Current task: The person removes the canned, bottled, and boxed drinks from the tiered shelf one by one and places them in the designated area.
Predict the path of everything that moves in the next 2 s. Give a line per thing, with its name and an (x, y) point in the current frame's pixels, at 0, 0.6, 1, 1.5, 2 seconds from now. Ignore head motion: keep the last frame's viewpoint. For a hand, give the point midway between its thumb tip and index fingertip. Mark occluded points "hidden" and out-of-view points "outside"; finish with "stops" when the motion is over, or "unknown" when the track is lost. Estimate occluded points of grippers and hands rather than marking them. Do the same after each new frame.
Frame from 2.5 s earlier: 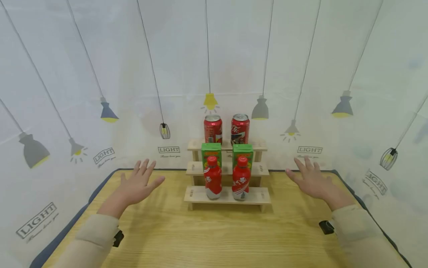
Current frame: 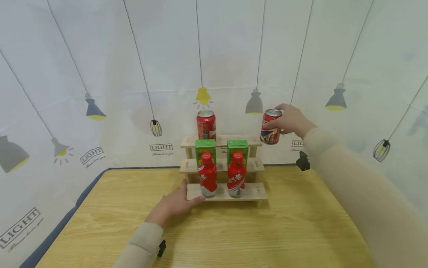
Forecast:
red soda can: (271, 127) (318, 158) (317, 166) (314, 169) (314, 169)
right hand: (267, 120) (312, 149) (313, 157) (311, 140) (278, 111)

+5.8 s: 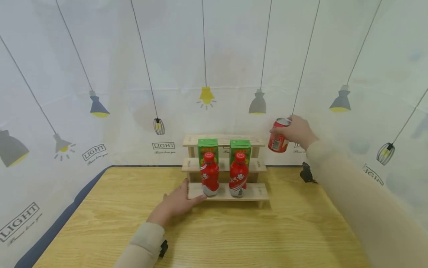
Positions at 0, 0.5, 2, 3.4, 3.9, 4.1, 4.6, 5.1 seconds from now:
red soda can: (280, 136) (283, 158) (279, 168) stops
green drink carton: (240, 150) (240, 150) (240, 150) (241, 151) (246, 152) (248, 153) (254, 157) (273, 158)
right hand: (276, 127) (280, 148) (236, 139) (239, 143) (244, 146) (246, 147) (252, 148) (270, 149)

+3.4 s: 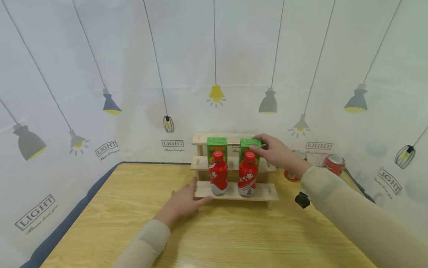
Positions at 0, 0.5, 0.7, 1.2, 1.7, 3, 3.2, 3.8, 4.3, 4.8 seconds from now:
green drink carton: (250, 150) (255, 151) (257, 153) (263, 157) (282, 158) (334, 187) (336, 188) (338, 190) (339, 191) (338, 197)
right hand: (249, 143) (253, 146) (255, 147) (261, 148) (281, 149) (332, 175) (333, 176) (341, 178) (344, 179) (339, 167)

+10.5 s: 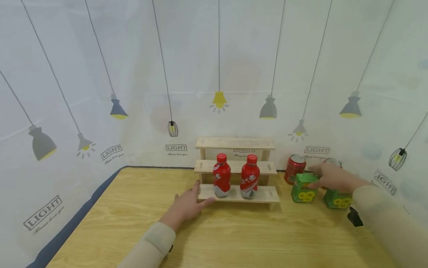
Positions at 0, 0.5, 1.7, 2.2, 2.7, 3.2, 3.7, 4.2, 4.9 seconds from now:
red drink bottle: (249, 177) (249, 177) (257, 186) (305, 202) (361, 214) (363, 216) stops
right hand: (301, 174) (255, 165) (252, 189) (297, 203) (347, 216) (354, 221) (355, 220) (356, 221) (364, 205)

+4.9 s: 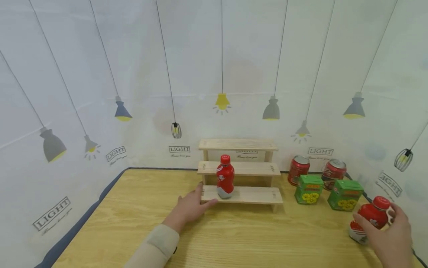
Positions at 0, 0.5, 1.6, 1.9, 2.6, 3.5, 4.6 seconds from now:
red drink bottle: (225, 177) (225, 177) (225, 176) (225, 177) (243, 178) (293, 199) (329, 211)
right hand: (369, 206) (308, 167) (224, 179) (224, 179) (242, 181) (285, 198) (321, 210)

